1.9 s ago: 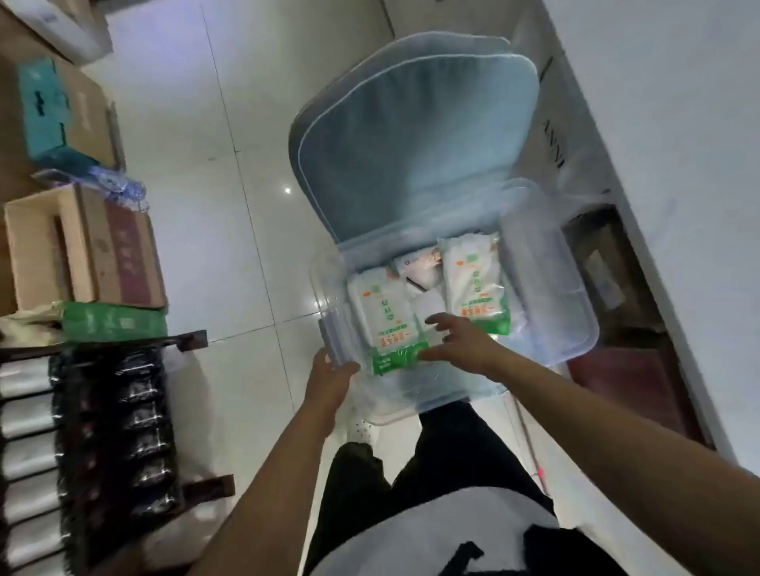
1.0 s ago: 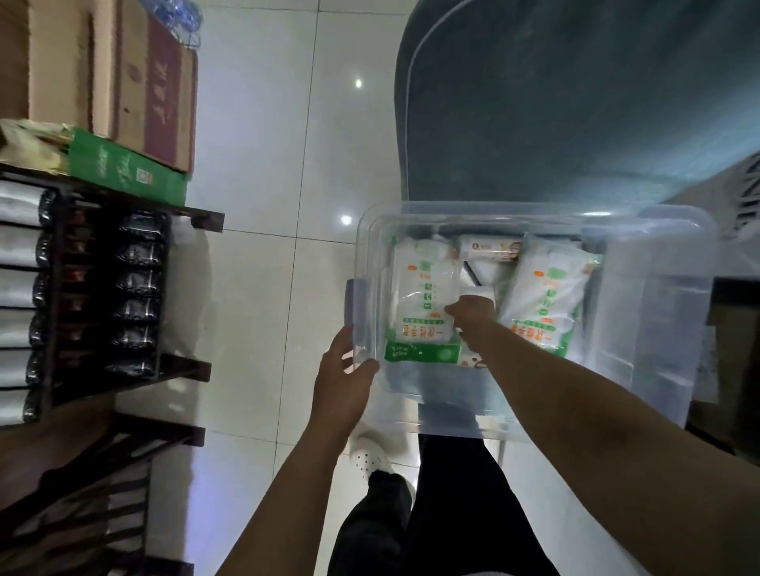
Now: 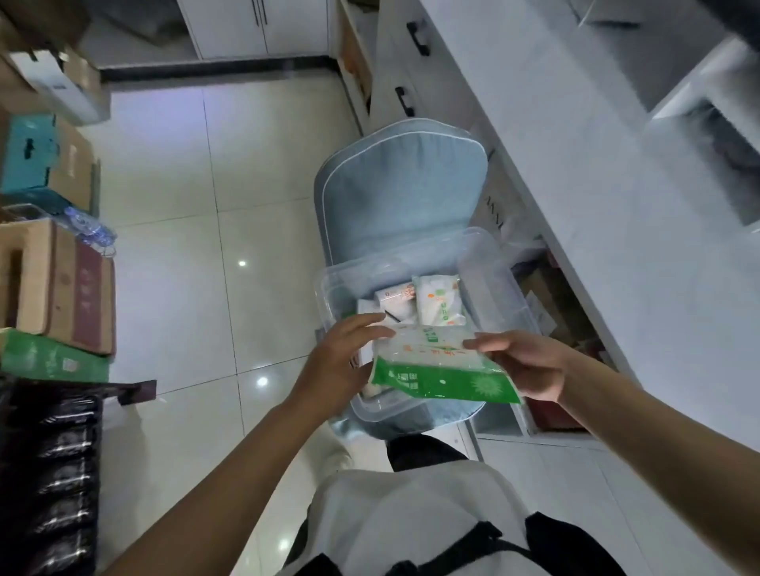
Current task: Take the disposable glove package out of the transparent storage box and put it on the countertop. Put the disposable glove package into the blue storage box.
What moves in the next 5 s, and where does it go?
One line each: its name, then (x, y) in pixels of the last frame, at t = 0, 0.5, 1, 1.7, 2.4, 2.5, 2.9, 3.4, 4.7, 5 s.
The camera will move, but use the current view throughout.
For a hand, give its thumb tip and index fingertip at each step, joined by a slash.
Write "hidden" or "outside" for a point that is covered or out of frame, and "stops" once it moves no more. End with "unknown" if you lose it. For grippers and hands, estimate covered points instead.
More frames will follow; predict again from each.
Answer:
green disposable glove package: (439, 362) (450, 342) (547, 361) (733, 340) (724, 348) stops
green disposable glove package: (439, 302) (439, 302) (439, 302) (439, 302) (439, 302) (439, 302) (439, 302) (445, 313) (721, 232) outside
left hand: (379, 370)/(389, 329) (418, 366)/(422, 347) (526, 361)/(515, 336) (746, 348)/outside (602, 325)/(593, 284) (554, 325)/(537, 289) (442, 348)/(420, 338) (436, 312)/(421, 309) (670, 188)/(723, 172) outside
right hand: (466, 348)/(445, 350) (542, 395)/(535, 359) (600, 395)/(608, 374) outside (694, 330)/(701, 294) (662, 325)/(664, 289) (492, 382)/(490, 356) (491, 385)/(490, 359) outside/(713, 232) outside

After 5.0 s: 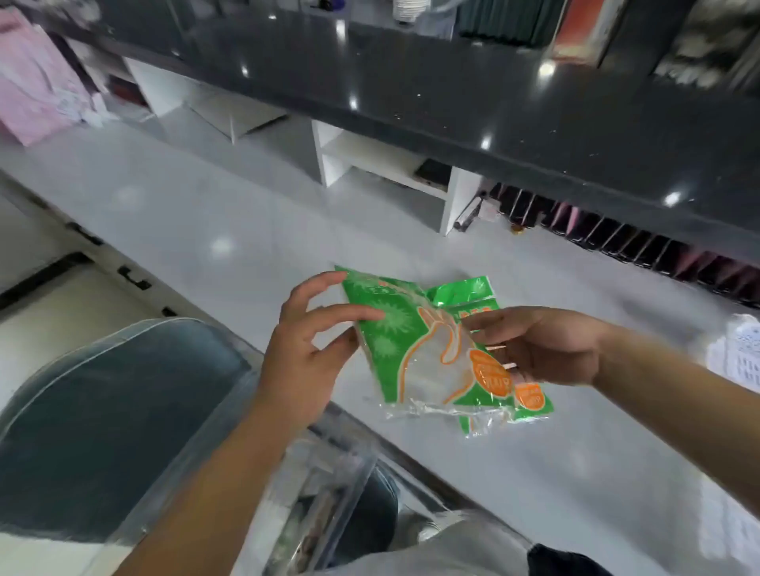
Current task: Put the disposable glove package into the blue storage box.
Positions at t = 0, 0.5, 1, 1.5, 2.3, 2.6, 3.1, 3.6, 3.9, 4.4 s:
green disposable glove package: (425, 347) (508, 341) (496, 340) (511, 357) outside outside hidden outside outside outside
left hand: (360, 331)/(376, 310) (466, 361)/(462, 334) (464, 372)/(455, 340) (468, 378)/(456, 360) outside outside outside outside outside outside
right hand: (472, 341)/(442, 334) (544, 358)/(528, 332) (513, 354)/(510, 327) (535, 359)/(524, 355) outside outside unknown

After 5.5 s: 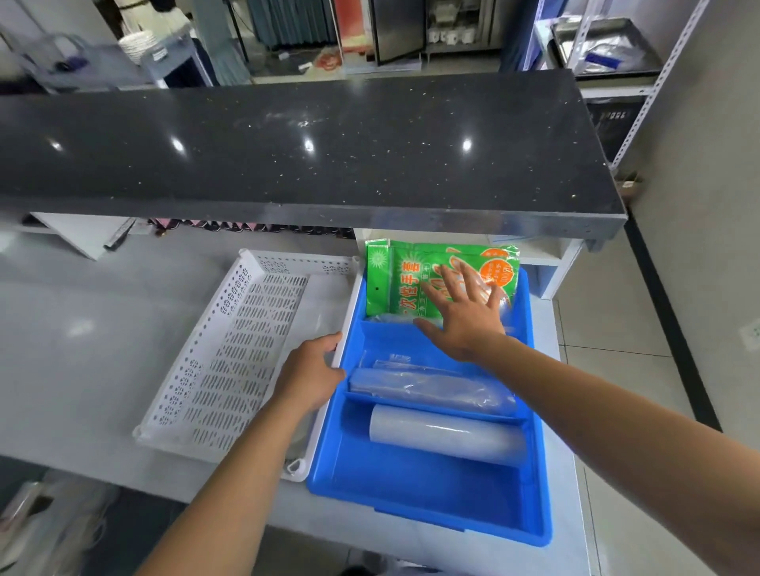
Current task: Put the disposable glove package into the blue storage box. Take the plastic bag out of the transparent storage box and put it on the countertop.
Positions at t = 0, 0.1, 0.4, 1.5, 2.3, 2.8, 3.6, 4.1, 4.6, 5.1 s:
bundle of clear plastic bags: hidden hidden hidden hidden (75, 480) (75, 480) (75, 480) (62, 484) (66, 485) outside
left hand: (338, 369)/(336, 327) (338, 371)/(335, 329) (341, 372)/(341, 334) outside outside outside outside outside outside outside
right hand: (415, 316)/(422, 278) (417, 317)/(422, 278) (421, 317)/(429, 280) outside outside (16, 553)/(45, 541) (18, 550)/(40, 527) (53, 514)/(59, 480) (58, 500)/(68, 489) outside

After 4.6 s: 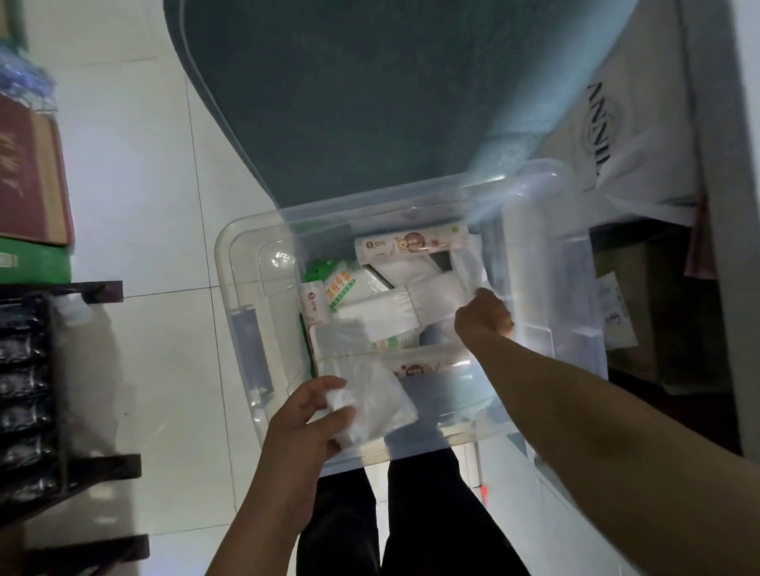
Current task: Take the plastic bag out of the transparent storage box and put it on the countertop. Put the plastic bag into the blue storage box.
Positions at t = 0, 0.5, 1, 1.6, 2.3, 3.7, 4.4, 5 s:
bundle of clear plastic bags: (360, 382) (325, 428) outside outside outside hidden hidden hidden
bundle of clear plastic bags: (473, 279) (479, 416) outside outside outside hidden hidden hidden
left hand: (352, 413)/(348, 386) (304, 485)/(305, 453) outside outside outside unknown
right hand: (472, 313)/(479, 303) (493, 482)/(515, 443) outside outside outside unknown

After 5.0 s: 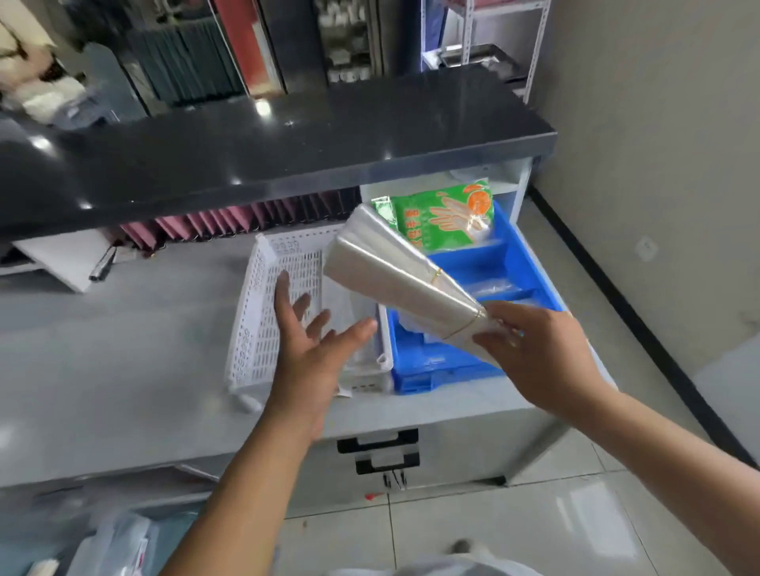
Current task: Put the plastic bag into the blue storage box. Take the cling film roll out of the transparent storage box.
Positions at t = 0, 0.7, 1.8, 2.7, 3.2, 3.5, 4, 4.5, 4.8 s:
bundle of clear plastic bags: (410, 299) (458, 246) (445, 260) (452, 271) hidden hidden hidden hidden hidden
bundle of clear plastic bags: (422, 273) (461, 241) (445, 248) (450, 257) hidden hidden hidden hidden hidden
left hand: (374, 323)/(291, 262) (415, 265)/(425, 252) (404, 258)/(412, 236) (348, 552)/(295, 514) outside outside outside outside outside
right hand: (482, 337)/(477, 329) (516, 250)/(501, 247) (495, 255)/(479, 235) (382, 507)/(363, 447) outside outside outside outside outside

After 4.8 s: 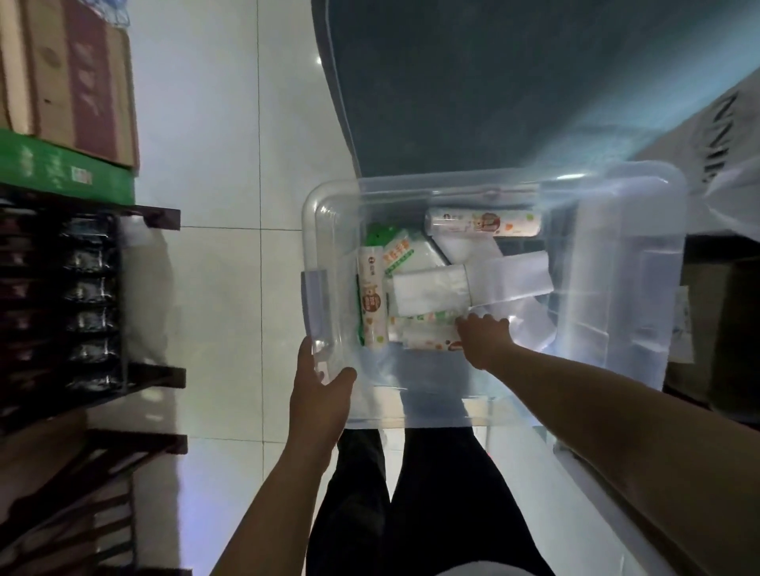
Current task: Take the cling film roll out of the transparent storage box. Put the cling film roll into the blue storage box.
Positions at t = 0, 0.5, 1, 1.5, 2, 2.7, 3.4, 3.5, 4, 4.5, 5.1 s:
cling film roll with printed label: (445, 336) (449, 320) (423, 353) (382, 366) (369, 334) (361, 402) outside outside outside outside outside
cling film roll with printed label: (483, 222) (483, 222) (483, 222) (483, 222) (483, 222) (489, 334) outside outside outside outside outside
left hand: (348, 369)/(314, 330) (338, 360)/(286, 319) (429, 374)/(400, 317) (393, 374)/(374, 340) (382, 341)/(362, 317) (373, 409)/(356, 371) outside outside outside outside outside
right hand: (469, 346)/(465, 326) (460, 341)/(471, 317) (423, 398)/(415, 348) (508, 265)/(495, 272) (481, 216)/(476, 215) (497, 353)/(512, 317) outside outside outside outside outside

